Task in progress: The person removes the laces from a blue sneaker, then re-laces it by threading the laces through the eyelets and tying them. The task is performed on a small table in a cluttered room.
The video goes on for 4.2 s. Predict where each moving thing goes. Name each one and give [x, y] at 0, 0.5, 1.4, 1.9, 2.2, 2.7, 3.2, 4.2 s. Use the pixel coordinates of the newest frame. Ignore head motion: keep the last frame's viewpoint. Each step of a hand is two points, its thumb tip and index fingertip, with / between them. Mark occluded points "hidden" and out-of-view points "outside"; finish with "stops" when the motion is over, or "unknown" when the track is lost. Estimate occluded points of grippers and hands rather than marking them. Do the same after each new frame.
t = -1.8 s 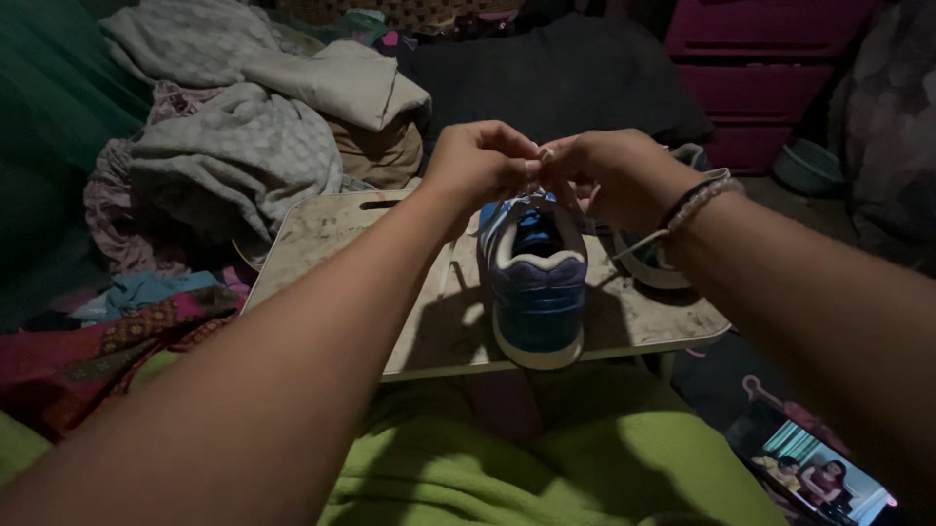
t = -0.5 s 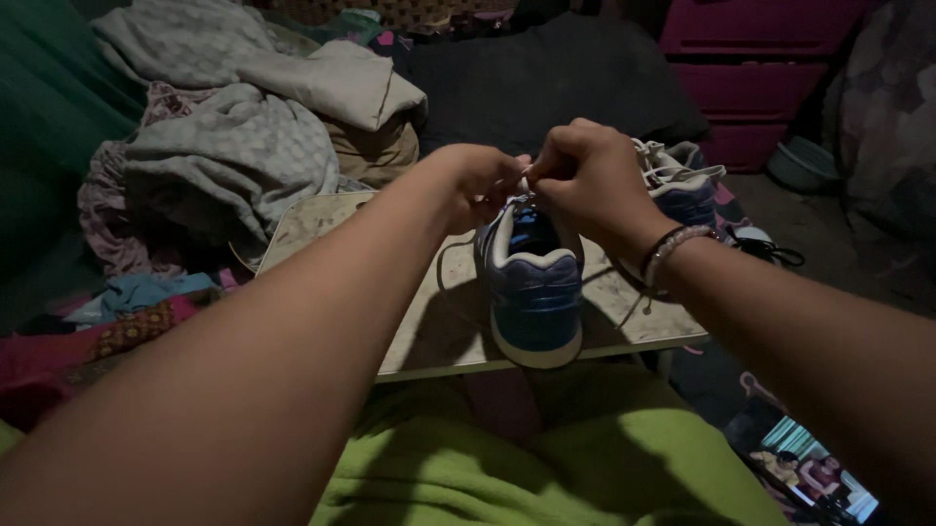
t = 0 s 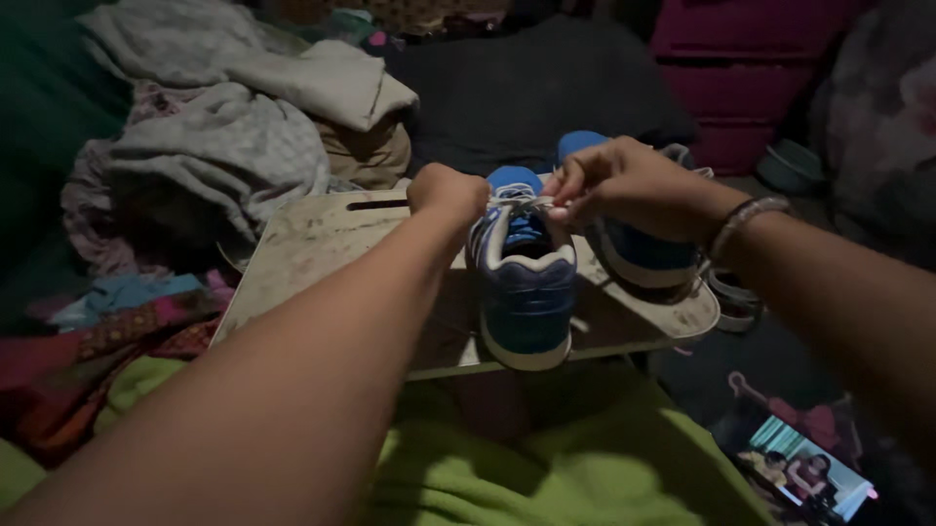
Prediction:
left hand: [474, 199]/[457, 203] [475, 196]/[471, 219] [497, 146]/[503, 170] [405, 123]/[403, 143] [497, 215]/[481, 204] [505, 155]/[516, 162] [511, 157]/[521, 143] [501, 177]/[492, 163]
right hand: [561, 213]/[568, 211] [562, 210]/[564, 210] [543, 155]/[540, 167] [574, 143]/[590, 102] [544, 205]/[575, 210] [547, 153]/[565, 192] [526, 153]/[509, 158] [518, 144]/[509, 172]

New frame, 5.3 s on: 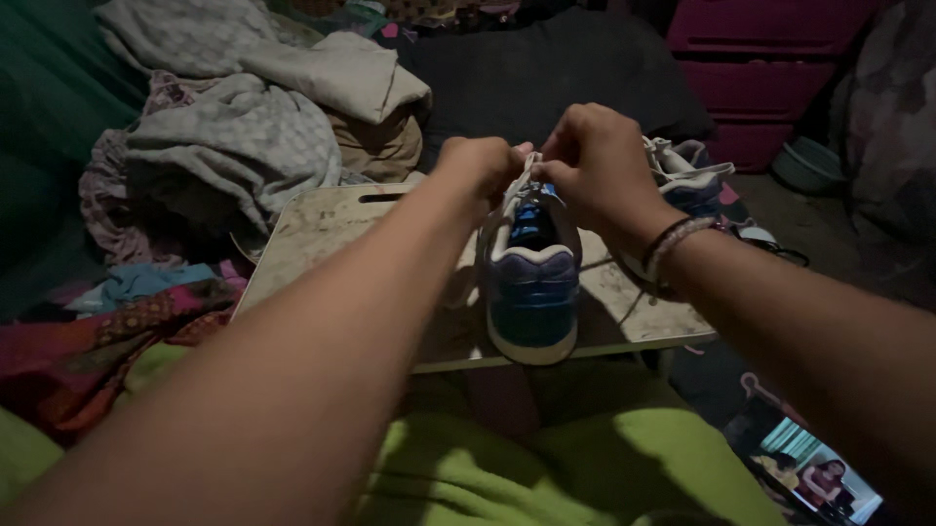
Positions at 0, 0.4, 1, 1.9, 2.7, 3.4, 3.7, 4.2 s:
bright blue sneaker with white laces: [531, 272] [523, 255] [515, 254] [521, 257] stops
left hand: [521, 157]/[528, 155] [469, 174]/[439, 183] [486, 171]/[482, 178] [511, 120]/[516, 127] [525, 150]/[535, 142] [534, 168]/[529, 175] [525, 167]/[512, 183] [525, 136]/[526, 164]
right hand: [537, 164]/[556, 160] [556, 198]/[579, 208] [588, 218]/[601, 207] [546, 135]/[539, 157] [540, 146]/[530, 164] [549, 148]/[543, 149] [539, 173]/[538, 168] [537, 166]/[547, 163]

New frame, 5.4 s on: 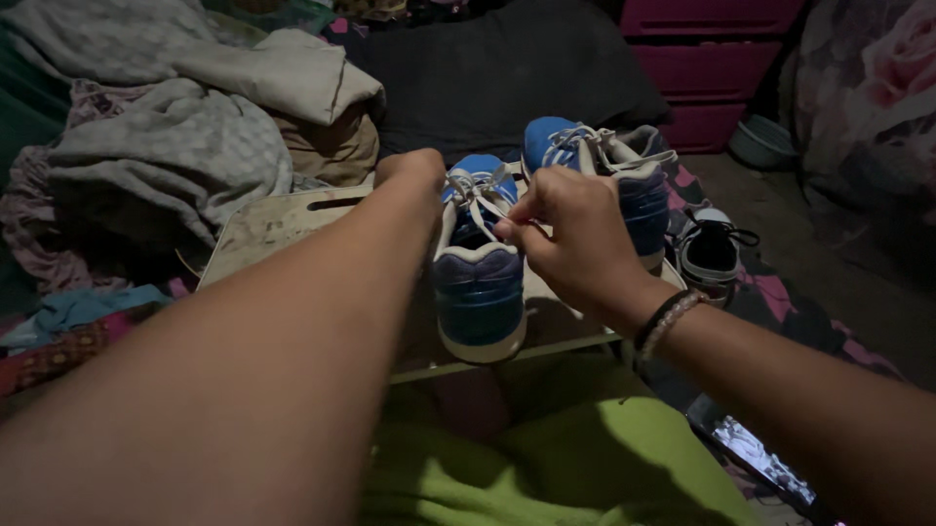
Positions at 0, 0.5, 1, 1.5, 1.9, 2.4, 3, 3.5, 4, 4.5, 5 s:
bright blue sneaker with white laces: [478, 260] [476, 260] [483, 268] [483, 186] [522, 227] [522, 214] [488, 189] [476, 138] [457, 89] [393, 115] [264, 181]
bright blue sneaker with white laces: [614, 178] [614, 178] [614, 178] [614, 178] [602, 200] [606, 200] [568, 187] [553, 145] [527, 100] [464, 118] [378, 134]
navy sneaker with grey lining: hidden hidden hidden hidden hidden hidden hidden hidden hidden [532, 163] [471, 156]
left hand: [435, 157]/[425, 172] [444, 172]/[431, 188] [480, 151]/[466, 192] [452, 64]/[451, 106] [525, 167]/[503, 186] [498, 151]/[486, 179] [449, 163]/[443, 186] [438, 137]/[448, 147] [440, 51]/[441, 82] [453, 117]/[435, 141] [475, 135]/[458, 151]
right hand: [497, 225]/[526, 226] [506, 232]/[535, 225] [494, 244]/[496, 260] [509, 168]/[512, 183] [535, 145]/[574, 128] [543, 179]/[565, 191] [528, 166]/[532, 177] [517, 122]/[530, 123] [504, 92]/[522, 100] [482, 125]/[499, 144] [472, 150]/[485, 139]

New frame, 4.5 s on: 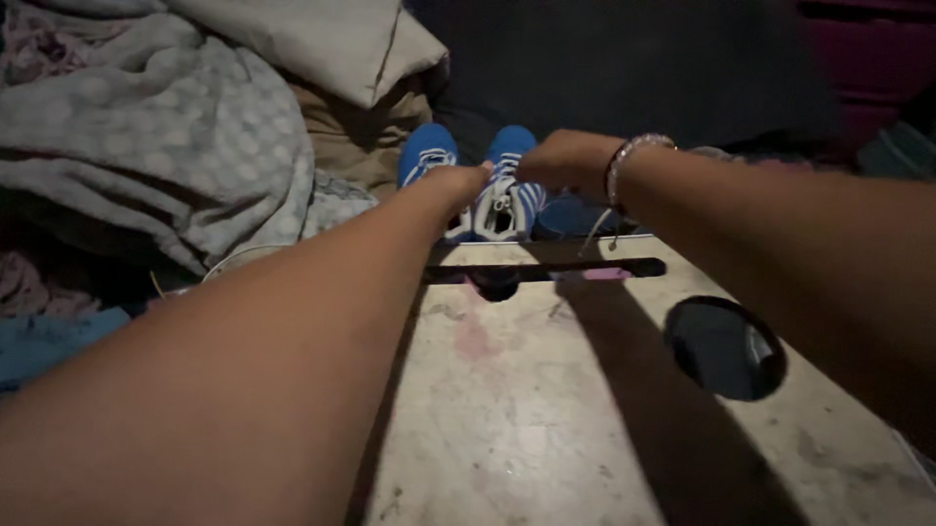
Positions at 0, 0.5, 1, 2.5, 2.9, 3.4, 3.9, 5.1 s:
bright blue sneaker with white laces: [429, 161] [359, 219] stops
bright blue sneaker with white laces: [509, 183] [456, 212] stops
navy sneaker with grey lining: [573, 218] [508, 207] [460, 161] [421, 247] [412, 280] [430, 284] [469, 290] [481, 331]
left hand: [490, 164]/[469, 185] [513, 184]/[494, 198] [508, 179]/[495, 178] [321, 171]/[320, 208] [344, 173]/[335, 191] [403, 226]/[389, 198] [448, 203]/[410, 177] [452, 267]/[472, 233]
right hand: [522, 176]/[538, 196] [509, 201]/[523, 189] [551, 205]/[555, 147] [498, 244]/[463, 232] [445, 268]/[409, 219] [430, 252]/[424, 251] [465, 257]/[468, 252] [533, 205]/[529, 210]

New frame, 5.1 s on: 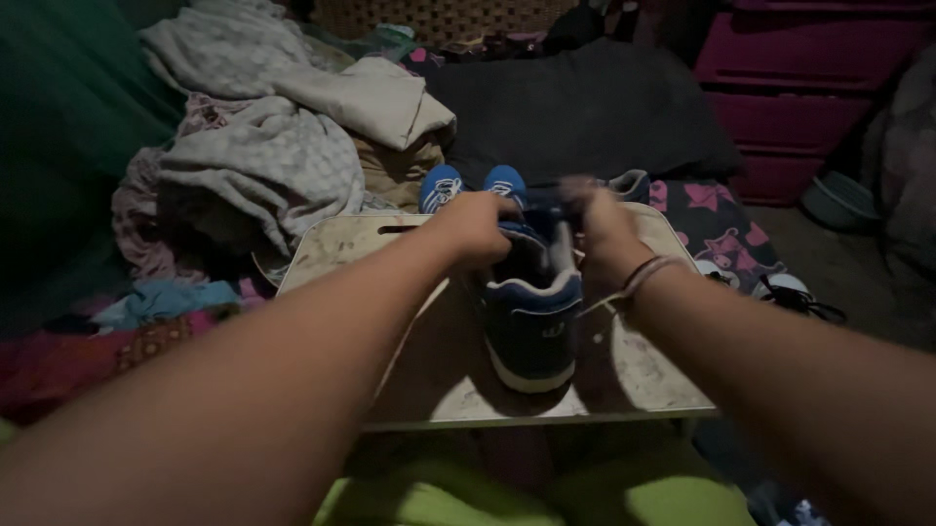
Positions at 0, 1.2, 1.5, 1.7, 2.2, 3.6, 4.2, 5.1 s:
navy sneaker with grey lining: [526, 295] [545, 305] [512, 316] [485, 327] [542, 305] [542, 305] [539, 326] [539, 323]
dark navy shoelace: [548, 197] [624, 175] [667, 148] [624, 226] [559, 200] [440, 256] [330, 237] [336, 250]
left hand: [496, 244]/[516, 215] [546, 256]/[516, 247] [497, 279]/[481, 267] [510, 245]/[502, 250] [560, 92]/[549, 113] [542, 160]/[489, 159] [549, 241]/[538, 244] [540, 207]/[515, 212]
right hand: [576, 191]/[571, 198] outside outside [703, 57]/[684, 81] [618, 74]/[602, 76] [578, 179]/[577, 173] [582, 216]/[576, 224] [554, 222]/[559, 220]

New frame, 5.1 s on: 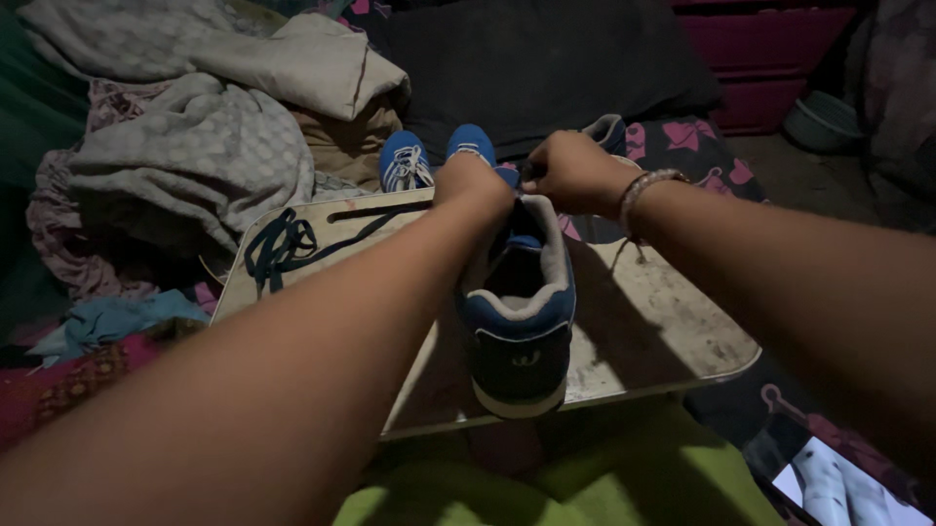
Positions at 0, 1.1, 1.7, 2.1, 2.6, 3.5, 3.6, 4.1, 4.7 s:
dark navy shoelace: [290, 244] [287, 223] [310, 235] [332, 256] [406, 247] [399, 257] [396, 258] [400, 256] [381, 249]
left hand: [511, 173]/[485, 180] [516, 181]/[492, 187] [285, 268]/[286, 262] [301, 243]/[289, 239] [413, 194]/[411, 178] [459, 201]/[452, 197] [460, 199]/[455, 196] [460, 209]/[457, 204] [451, 199]/[460, 189]
right hand: [527, 188]/[533, 185] [517, 184]/[531, 190] [495, 201]/[510, 197] [494, 202]/[506, 206] [470, 220]/[504, 210] [483, 235]/[484, 225] [483, 233]/[484, 224] [488, 231]/[506, 228] [484, 219]/[478, 212]

